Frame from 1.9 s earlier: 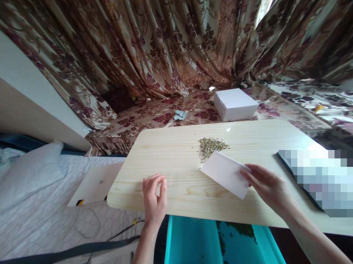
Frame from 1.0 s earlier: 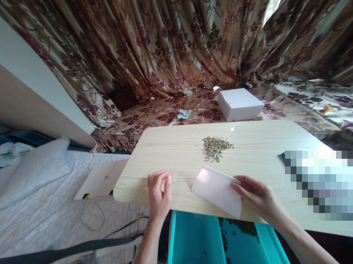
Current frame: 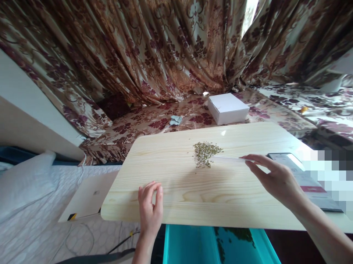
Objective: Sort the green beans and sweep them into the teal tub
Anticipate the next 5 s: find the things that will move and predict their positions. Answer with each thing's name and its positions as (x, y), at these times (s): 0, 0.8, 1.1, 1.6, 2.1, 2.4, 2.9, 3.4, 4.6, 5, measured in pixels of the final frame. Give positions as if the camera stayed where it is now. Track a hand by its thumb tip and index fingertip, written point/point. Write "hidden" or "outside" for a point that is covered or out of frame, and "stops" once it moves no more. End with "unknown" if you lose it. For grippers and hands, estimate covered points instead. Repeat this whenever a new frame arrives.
white plastic card: (223, 186) (229, 168) (231, 173) (236, 172) (231, 167) (229, 169) (238, 173) (243, 186) (229, 173) (223, 172)

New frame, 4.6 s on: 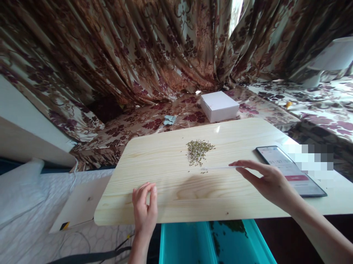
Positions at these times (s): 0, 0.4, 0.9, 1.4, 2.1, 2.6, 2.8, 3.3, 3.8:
white plastic card: (220, 169) (214, 168) (228, 191) (249, 221) (218, 151) (221, 162) (225, 167) (226, 169) (226, 171)
right hand: (236, 167)/(230, 166) (229, 166)/(224, 166) (244, 184)/(239, 185) (273, 207)/(264, 209) (232, 151)/(227, 150) (239, 163)/(233, 161) (245, 168)/(237, 165) (244, 171)/(237, 169) (248, 174)/(240, 171)

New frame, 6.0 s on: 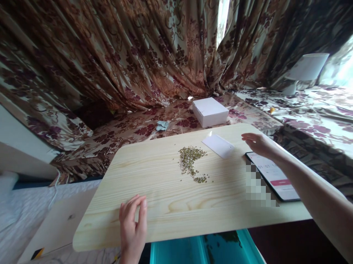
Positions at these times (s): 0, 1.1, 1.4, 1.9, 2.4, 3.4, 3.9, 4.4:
white plastic card: (218, 144) (218, 144) (218, 144) (218, 144) (218, 145) (224, 167) (216, 179) (224, 184)
right hand: (247, 138)/(240, 137) (291, 175)/(275, 171) (306, 195)/(300, 197) (308, 187)/(299, 188) (218, 149)/(224, 142) (236, 165)/(232, 164) (231, 175)/(223, 177) (240, 180)/(232, 182)

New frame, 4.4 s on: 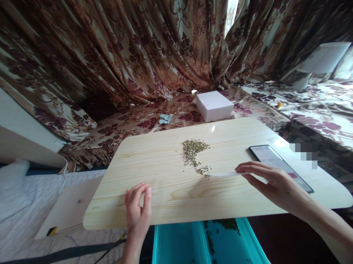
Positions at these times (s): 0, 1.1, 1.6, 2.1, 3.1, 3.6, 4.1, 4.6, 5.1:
white plastic card: (227, 175) (226, 176) (224, 177) (233, 176) (226, 179) (228, 207) (230, 196) (213, 174) (221, 174)
right hand: (243, 172)/(234, 173) (239, 173)/(231, 175) (241, 173)/(232, 175) (248, 175)/(238, 176) (240, 181)/(229, 179) (246, 202)/(235, 205) (251, 197)/(238, 195) (232, 174)/(222, 174) (236, 175)/(226, 176)

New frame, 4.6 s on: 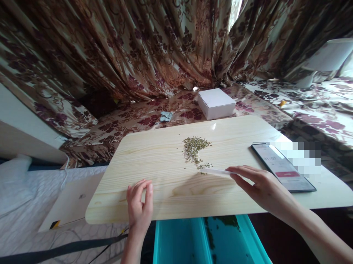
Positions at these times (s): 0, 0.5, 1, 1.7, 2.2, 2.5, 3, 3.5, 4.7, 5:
white plastic card: (216, 172) (225, 172) (220, 173) (225, 177) (227, 180) (224, 174) (228, 179) (225, 188) (218, 178) (220, 184)
right hand: (234, 172)/(224, 172) (239, 173)/(229, 173) (236, 171)/(227, 172) (242, 178)/(231, 178) (244, 179)/(234, 179) (242, 175)/(232, 175) (243, 179)/(234, 178) (243, 184)/(232, 186) (236, 178)/(226, 180) (238, 181)/(226, 183)

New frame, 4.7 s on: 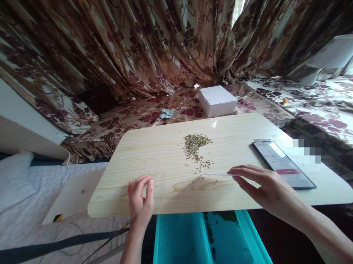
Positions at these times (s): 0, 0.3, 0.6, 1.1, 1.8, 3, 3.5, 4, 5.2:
white plastic card: (219, 175) (221, 180) (237, 180) (227, 177) (215, 175) (224, 208) (236, 193) (230, 181) (235, 176)
right hand: (237, 174)/(227, 176) (239, 177)/(227, 179) (253, 182)/(243, 180) (241, 175)/(231, 174) (231, 174)/(221, 175) (236, 198)/(229, 206) (255, 192)/(244, 191) (242, 183)/(233, 181) (255, 176)/(245, 176)

